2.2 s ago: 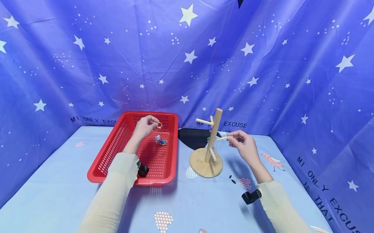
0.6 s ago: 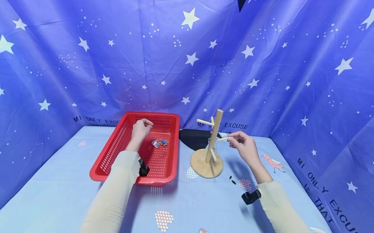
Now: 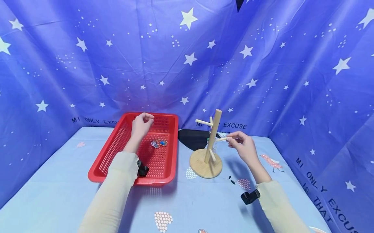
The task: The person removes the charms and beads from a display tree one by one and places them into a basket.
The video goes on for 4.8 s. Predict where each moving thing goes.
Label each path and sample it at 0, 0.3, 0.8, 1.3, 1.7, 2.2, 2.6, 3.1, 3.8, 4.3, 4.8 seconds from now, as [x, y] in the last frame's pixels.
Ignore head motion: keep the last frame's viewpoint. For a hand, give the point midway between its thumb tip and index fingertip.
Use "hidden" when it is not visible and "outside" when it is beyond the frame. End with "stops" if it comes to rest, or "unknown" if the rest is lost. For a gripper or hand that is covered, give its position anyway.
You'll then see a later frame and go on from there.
wooden display tree: [211, 144] [211, 144] [211, 144] [206, 145] stops
clear bead bracelet: [214, 146] [214, 146] [212, 147] [206, 151] [201, 152] [202, 152] [202, 152] [202, 152] [203, 153] stops
left hand: [154, 118] [158, 114] [163, 113] [178, 124] [190, 132] [198, 139] [202, 143] [204, 145] [205, 149] stops
right hand: [230, 137] [231, 137] [232, 143] [220, 152] [211, 154] [220, 136] [227, 128] [227, 130] stops

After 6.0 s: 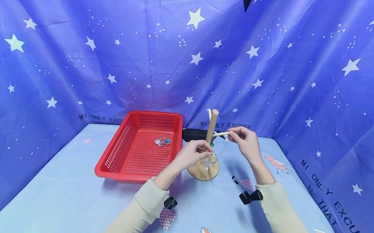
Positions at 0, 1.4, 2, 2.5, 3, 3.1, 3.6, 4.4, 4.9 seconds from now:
clear bead bracelet: [208, 160] [208, 159] [201, 155] [192, 145] [182, 138] [181, 136] [172, 126] [160, 118] [153, 125]
left hand: [215, 153] [213, 152] [204, 146] [194, 139] [185, 131] [184, 129] [174, 120] [160, 112] [154, 119]

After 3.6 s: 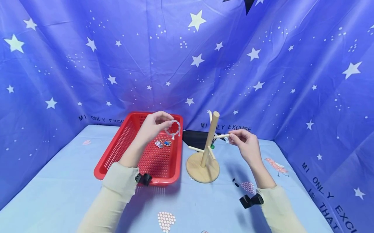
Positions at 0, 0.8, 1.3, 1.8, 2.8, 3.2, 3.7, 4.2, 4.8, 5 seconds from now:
wooden display tree: [208, 146] [208, 146] [208, 146] [208, 146] [208, 146] [208, 146] [208, 147] [209, 137] stops
clear bead bracelet: [172, 127] [160, 120] [153, 126] [153, 140] [148, 144] stops
left hand: [175, 121] [160, 114] [155, 121] [155, 134] [152, 136] [153, 132] [152, 130] [152, 129] [160, 120] [168, 115]
right hand: [232, 133] [232, 133] [232, 133] [232, 133] [232, 133] [232, 134] [231, 136] [225, 139] [234, 120] [235, 111]

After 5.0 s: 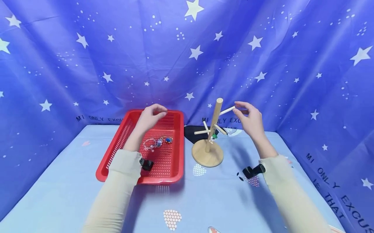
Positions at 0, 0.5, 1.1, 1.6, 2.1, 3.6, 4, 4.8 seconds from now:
green charm keychain: [214, 137] [214, 137] [214, 137] [216, 138] [218, 142] [222, 150] [219, 147] [188, 130]
left hand: [168, 112] [196, 119] [217, 128] [219, 129] [220, 129] [226, 137] [224, 134] [190, 112]

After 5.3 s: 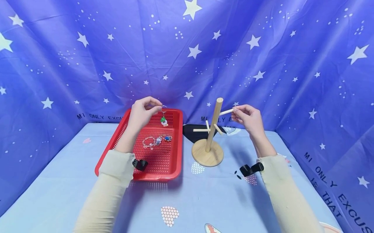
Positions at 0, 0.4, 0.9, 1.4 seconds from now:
green charm keychain: [164, 120] [155, 121] [153, 128] [154, 132]
left hand: [164, 105] [153, 107] [150, 116] [146, 127]

